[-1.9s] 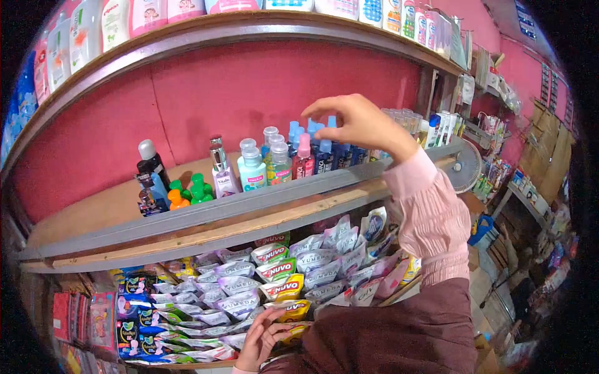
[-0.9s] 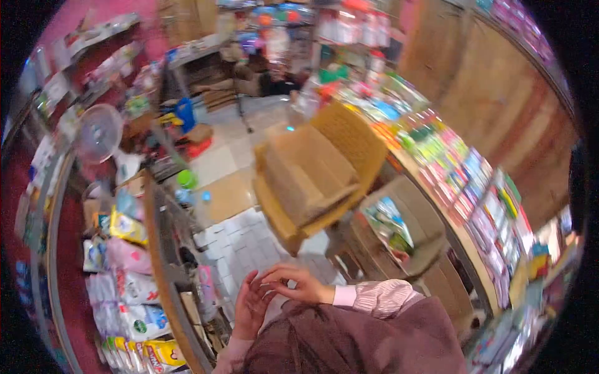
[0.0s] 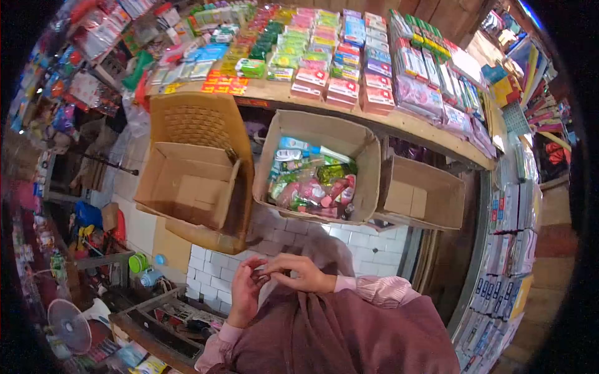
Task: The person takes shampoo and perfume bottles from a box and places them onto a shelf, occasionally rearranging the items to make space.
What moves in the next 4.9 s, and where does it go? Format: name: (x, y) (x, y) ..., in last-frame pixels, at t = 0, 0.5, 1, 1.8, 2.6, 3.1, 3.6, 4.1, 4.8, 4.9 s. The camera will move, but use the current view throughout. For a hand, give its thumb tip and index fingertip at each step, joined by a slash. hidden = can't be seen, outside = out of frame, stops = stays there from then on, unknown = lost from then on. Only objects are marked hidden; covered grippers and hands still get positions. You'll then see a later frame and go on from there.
teal spray bottle with clear cap: hidden hidden hidden hidden hidden hidden hidden (298, 192) (299, 237) (294, 241)
left hand: (246, 267)/(255, 258) (245, 233)/(255, 224) (274, 216)/(281, 210) (283, 211)/(291, 207) (261, 225)/(268, 219) (235, 233)/(246, 228) (235, 227)/(245, 224) (271, 215)/(263, 203) (296, 252)/(291, 240) (292, 255)/(287, 245)
right hand: (276, 275)/(269, 271) (333, 200)/(330, 196) (329, 200)/(326, 198) (333, 182)/(328, 177) (322, 197)/(315, 190) (297, 203)/(292, 195) (279, 192)/(279, 185) (304, 193)/(301, 203) (315, 161)/(319, 154) (304, 155)/(307, 147)

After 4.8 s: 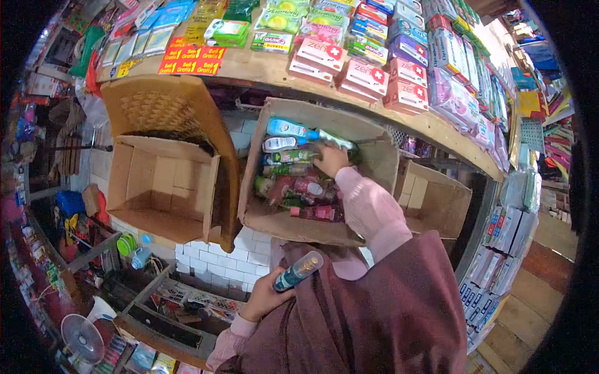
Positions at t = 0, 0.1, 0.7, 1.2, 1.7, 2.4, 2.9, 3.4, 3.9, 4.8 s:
teal spray bottle with clear cap: (298, 272) (292, 277) (245, 285) (199, 316) outside outside outside outside outside outside
green spray bottle with clear cap: hidden hidden (277, 175) (250, 277) outside outside outside outside outside outside
left hand: (295, 290)/(289, 276) (291, 293)/(284, 280) (240, 299)/(245, 288) (204, 333)/(217, 311) outside outside outside outside outside outside
right hand: (314, 158)/(319, 147) (301, 154)/(305, 142) (285, 183)/(283, 169) (283, 272)/(256, 258) outside outside outside outside outside outside

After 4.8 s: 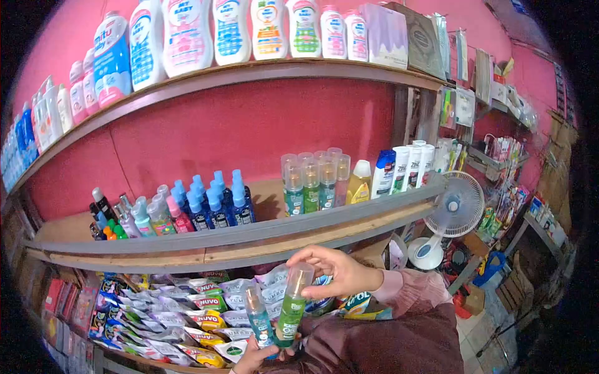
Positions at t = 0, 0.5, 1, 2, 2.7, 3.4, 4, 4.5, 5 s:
teal spray bottle with clear cap: (259, 321) (257, 313) (245, 318) (247, 319) (245, 317) (244, 318) (246, 316) (247, 317) (246, 299)
green spray bottle with clear cap: (293, 307) (292, 173) (263, 193) (272, 194) (271, 194) (271, 194) (273, 194) stops
left hand: (276, 347)/(281, 322) (268, 330)/(274, 313) (257, 334)/(263, 318) (258, 335)/(263, 319) (258, 332)/(262, 318) (257, 333)/(261, 319) (258, 330)/(263, 316) (260, 331)/(263, 317) (247, 313)/(263, 298)
right hand: (306, 294)/(289, 264) (313, 159)/(314, 123) (265, 182)/(252, 161) (266, 172)/(264, 163) (266, 176)/(262, 164) (271, 174)/(263, 161) (278, 174)/(264, 168) stops

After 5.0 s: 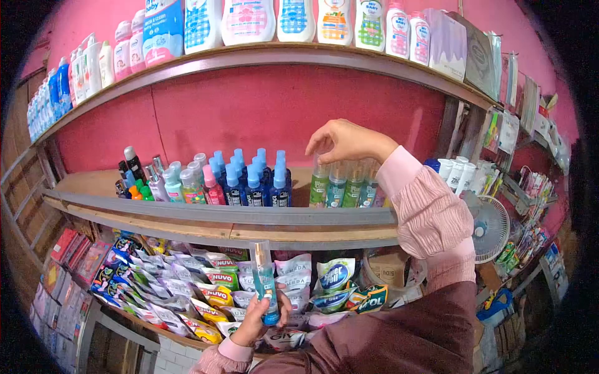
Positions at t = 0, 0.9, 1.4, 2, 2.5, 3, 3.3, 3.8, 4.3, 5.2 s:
teal spray bottle with clear cap: (266, 283) (289, 253) (314, 156) (320, 184) stops
left hand: (264, 298)/(282, 286) (270, 260)/(305, 261) (261, 293)/(274, 276) (244, 311)/(257, 302) (250, 307)/(264, 298) (250, 306)/(265, 296) (254, 306)/(267, 294) (261, 297)/(269, 278) (250, 315)/(257, 305) (248, 320)/(254, 310)
right hand: (323, 163)/(311, 153) (290, 230)/(272, 210) (320, 118)/(317, 109) (312, 179)/(312, 156) (312, 183)/(311, 160) (312, 181)/(309, 159) (313, 180)/(310, 159) (322, 177)/(312, 153) (319, 155)/(310, 140) (322, 178)/(317, 158)

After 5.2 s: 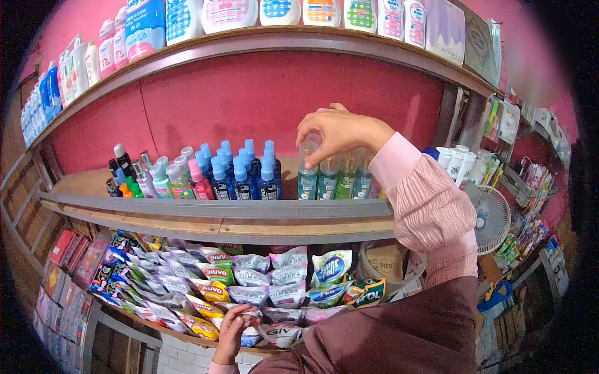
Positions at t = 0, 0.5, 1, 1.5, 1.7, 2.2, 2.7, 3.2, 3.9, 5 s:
left hand: (240, 318)/(247, 306) (237, 316)/(245, 306) (239, 315)/(245, 305) (278, 324)/(288, 320) (280, 332)/(292, 331) (261, 365)/(273, 365) outside unknown
right hand: (312, 168)/(307, 147) (314, 167)/(309, 149) (305, 170)/(297, 147) (399, 254)/(400, 236) (388, 303)/(395, 288) (294, 355)/(301, 346) outside unknown

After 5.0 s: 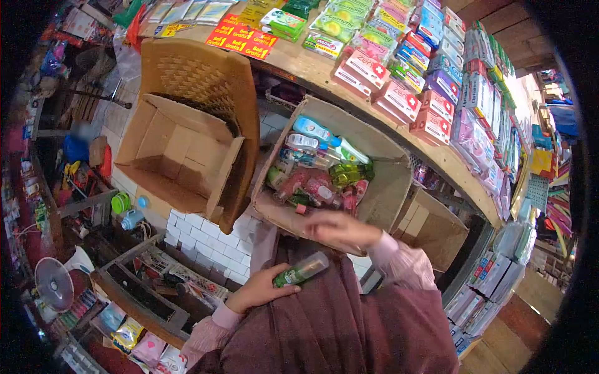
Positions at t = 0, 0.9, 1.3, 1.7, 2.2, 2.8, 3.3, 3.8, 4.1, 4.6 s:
green spray bottle with clear cap: (299, 271) (203, 308) (171, 333) outside (148, 365) outside outside outside outside hidden
teal spray bottle with clear cap: hidden (307, 157) (255, 202) (160, 345) (150, 351) outside outside outside outside outside
left hand: (298, 290)/(293, 269) (215, 300)/(229, 290) (193, 316)/(199, 297) (190, 361)/(177, 348) (175, 354)/(169, 344) outside/(165, 371) outside outside outside outside
right hand: (318, 232)/(304, 226) (321, 164)/(334, 160) (282, 186)/(276, 145) (136, 332)/(112, 316) (131, 345)/(107, 325) outside outside outside outside unknown

